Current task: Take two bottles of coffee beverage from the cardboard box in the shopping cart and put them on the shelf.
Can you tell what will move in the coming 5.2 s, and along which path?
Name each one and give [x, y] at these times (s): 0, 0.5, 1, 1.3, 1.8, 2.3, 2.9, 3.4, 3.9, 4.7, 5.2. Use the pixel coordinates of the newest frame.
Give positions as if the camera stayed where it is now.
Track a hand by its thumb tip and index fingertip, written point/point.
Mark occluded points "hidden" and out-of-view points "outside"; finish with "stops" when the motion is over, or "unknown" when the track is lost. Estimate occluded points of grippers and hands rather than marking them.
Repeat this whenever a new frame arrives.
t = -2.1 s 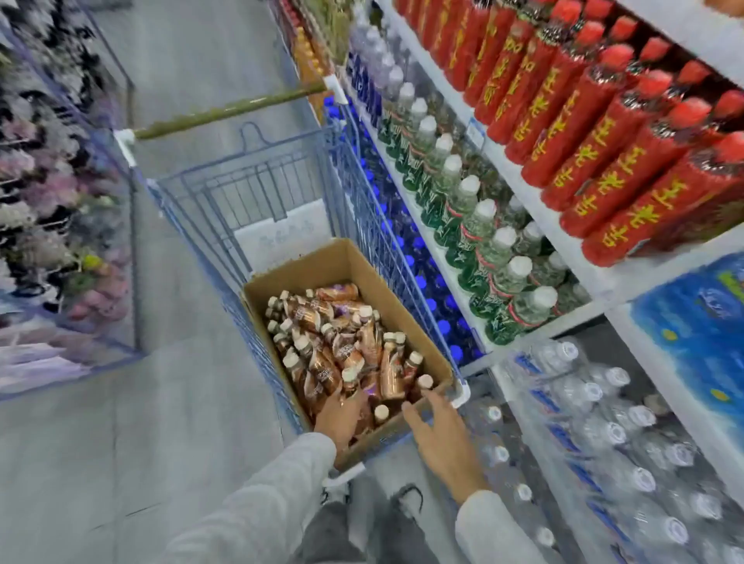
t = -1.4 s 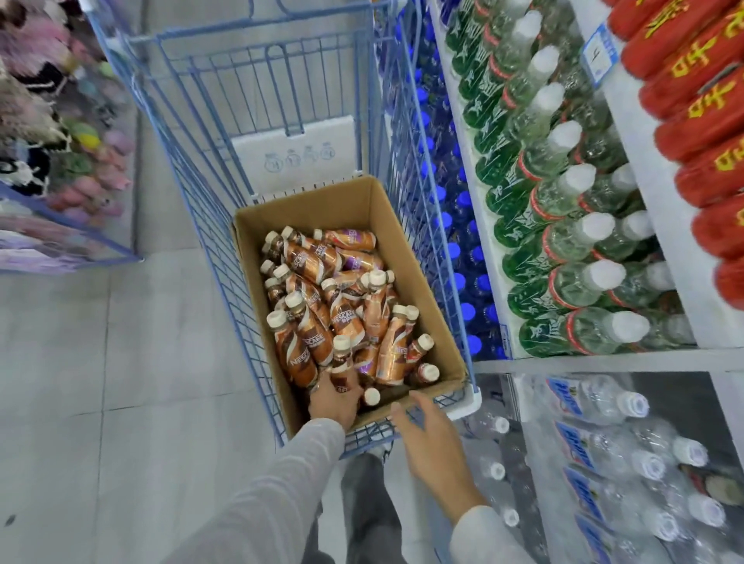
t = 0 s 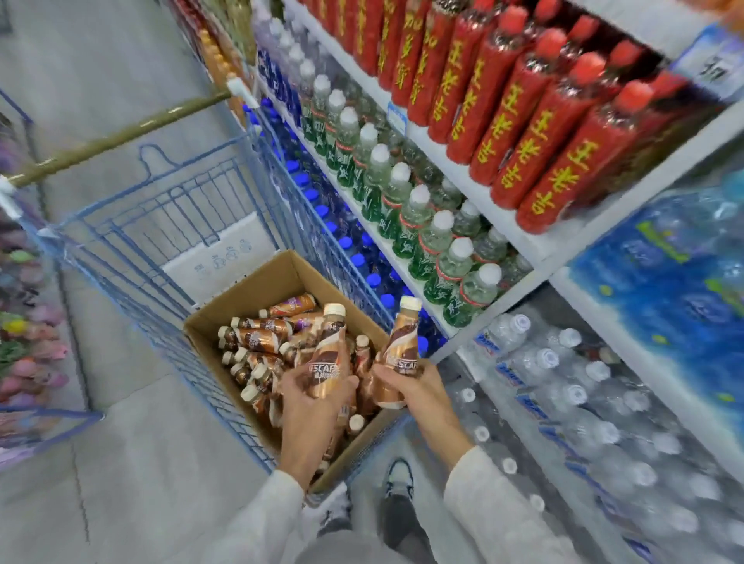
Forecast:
brown Nescafe coffee bottle: [329, 358] [619, 311] outside outside outside outside outside outside outside outside outside
brown Nescafe coffee bottle: [398, 355] [717, 355] outside outside outside outside outside outside outside stops
left hand: [359, 377]/[323, 360] [650, 349]/[605, 299] outside outside outside outside outside outside outside outside outside
right hand: [374, 367]/[394, 356] [687, 352]/[699, 342] outside outside outside outside outside outside outside outside outside

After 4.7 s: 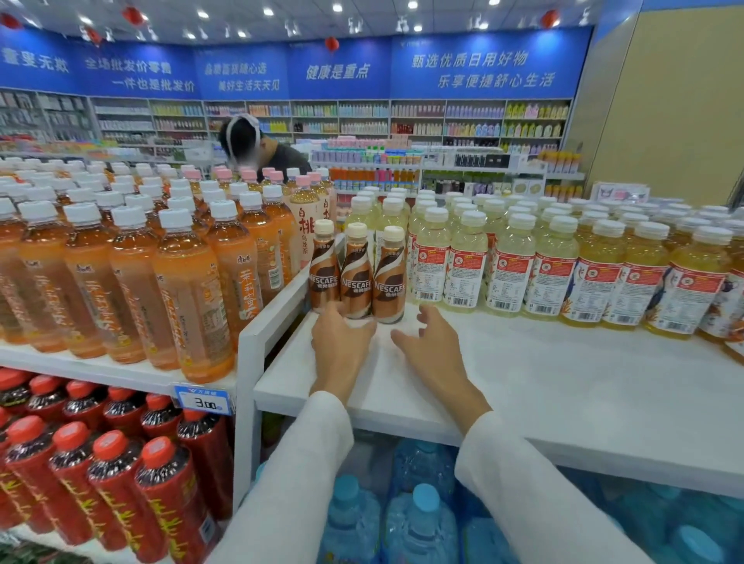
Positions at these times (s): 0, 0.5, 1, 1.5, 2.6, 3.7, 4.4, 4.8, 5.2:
brown Nescafe coffee bottle: hidden hidden hidden outside outside hidden outside outside [438, 420]
brown Nescafe coffee bottle: hidden hidden hidden outside outside outside outside outside [514, 418]
left hand: [374, 320]/[345, 303] [294, 535]/[272, 502] outside outside outside unknown
right hand: [393, 329]/[423, 303] [373, 548]/[371, 466] outside outside outside outside outside outside [479, 471]/[500, 412]

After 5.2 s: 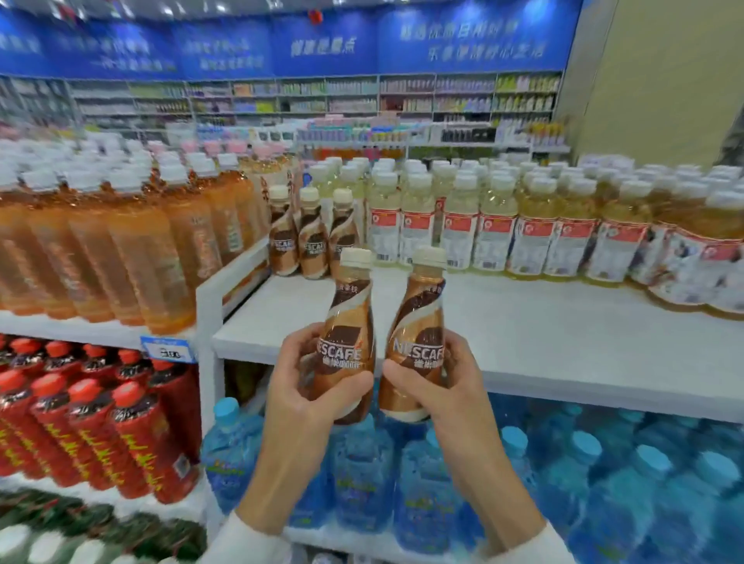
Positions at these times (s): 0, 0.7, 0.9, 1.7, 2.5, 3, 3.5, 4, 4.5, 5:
brown Nescafe coffee bottle: [346, 337] [374, 285] [373, 282] [378, 277] [373, 238] stops
brown Nescafe coffee bottle: [416, 337] [425, 290] [424, 290] [421, 281] [405, 243] stops
left hand: [370, 386]/[335, 333] [396, 320]/[364, 277] [400, 325]/[364, 277] [395, 312]/[365, 275] [382, 269]/[359, 261] [383, 269]/[359, 261] [383, 268]/[360, 261] [352, 301]/[336, 294] outside outside
right hand: [380, 377]/[410, 336] [402, 326]/[426, 288] [397, 332]/[427, 287] [399, 317]/[428, 289] [391, 277]/[415, 258] [394, 274]/[417, 255] [392, 275]/[418, 255] [399, 306]/[409, 286] outside/[197, 544] outside

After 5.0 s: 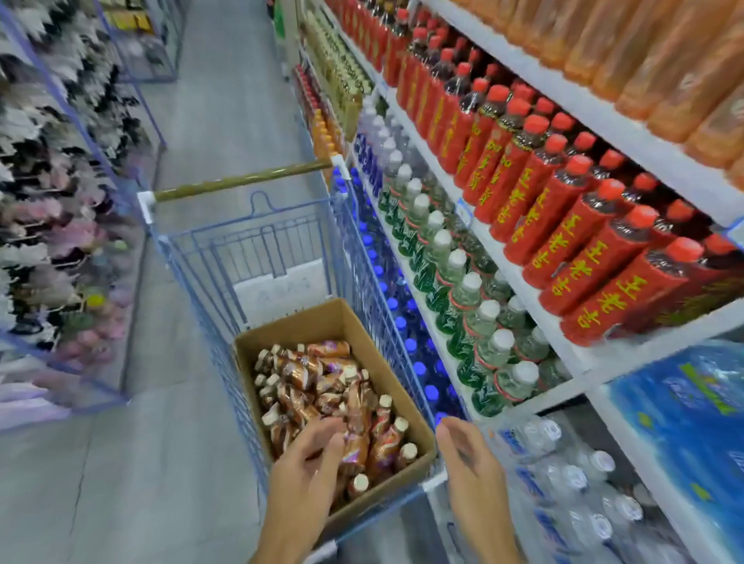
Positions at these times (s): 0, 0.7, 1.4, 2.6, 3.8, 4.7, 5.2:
brown Nescafe coffee bottle: hidden [287, 389] [290, 388] [317, 384] outside outside outside
left hand: [344, 436]/[351, 424] [301, 384]/[283, 402] [316, 383]/[286, 390] [325, 395]/[314, 376] outside outside outside
right hand: [438, 428]/[434, 420] [373, 409]/[372, 408] [374, 390]/[376, 383] [372, 397]/[378, 376] outside outside outside

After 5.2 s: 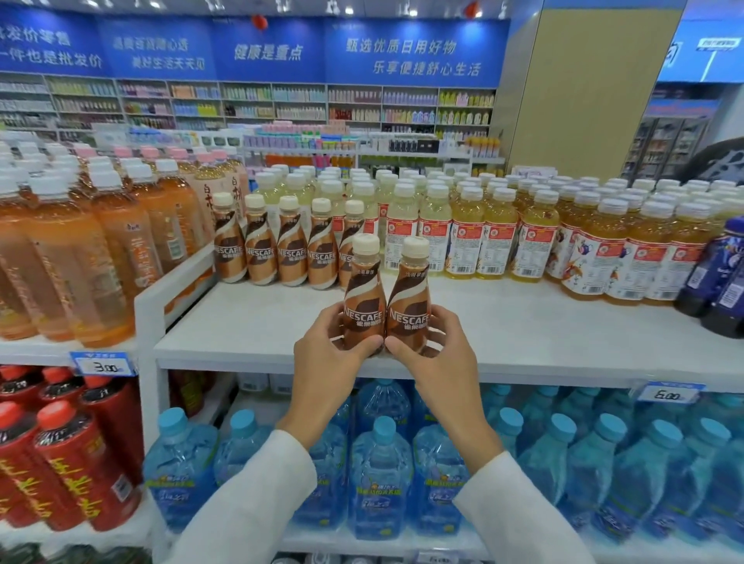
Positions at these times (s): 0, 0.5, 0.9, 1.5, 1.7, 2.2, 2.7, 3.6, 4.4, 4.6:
brown Nescafe coffee bottle: [364, 297] [365, 297] [280, 275] [222, 252] stops
brown Nescafe coffee bottle: [408, 299] [408, 298] [319, 278] [257, 256] [254, 253] stops
left hand: [382, 337]/[355, 302] [385, 336]/[350, 304] [296, 308]/[265, 286] [237, 282]/[211, 273] [233, 278]/[211, 273] [229, 278]/[205, 271] [228, 277]/[201, 269] [197, 340]/[185, 325] outside outside
right hand: [389, 339]/[420, 308] [394, 336]/[416, 302] [303, 311]/[320, 283] [245, 285]/[263, 268] [241, 283]/[261, 265] [240, 280]/[262, 265] [239, 279]/[265, 264] [256, 335]/[266, 311] outside outside

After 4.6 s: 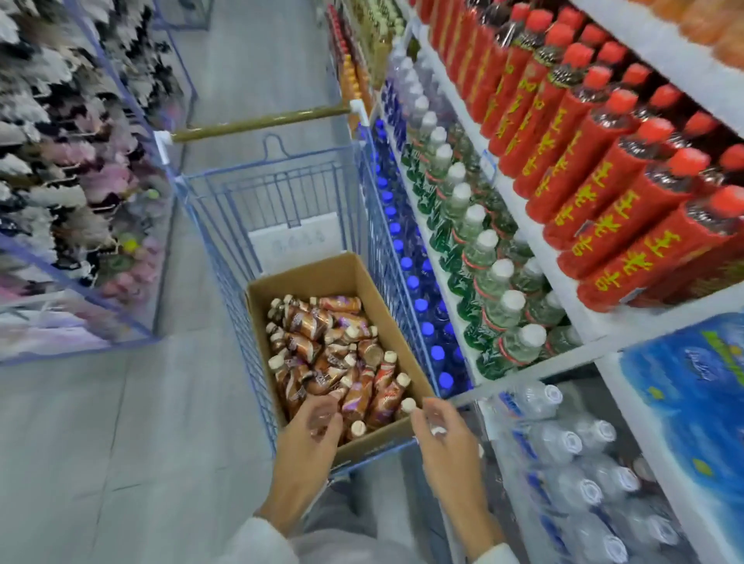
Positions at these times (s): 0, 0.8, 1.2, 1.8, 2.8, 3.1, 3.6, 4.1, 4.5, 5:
brown Nescafe coffee bottle: [286, 381] [281, 361] [279, 352] [254, 372] [518, 281] outside hidden hidden hidden hidden
brown Nescafe coffee bottle: hidden hidden [324, 374] [329, 391] [603, 331] outside hidden hidden hidden hidden
right hand: [412, 410]/[415, 403] [388, 396]/[389, 392] [356, 383]/[358, 386] [299, 401]/[326, 420] [552, 351]/[556, 333] outside unknown

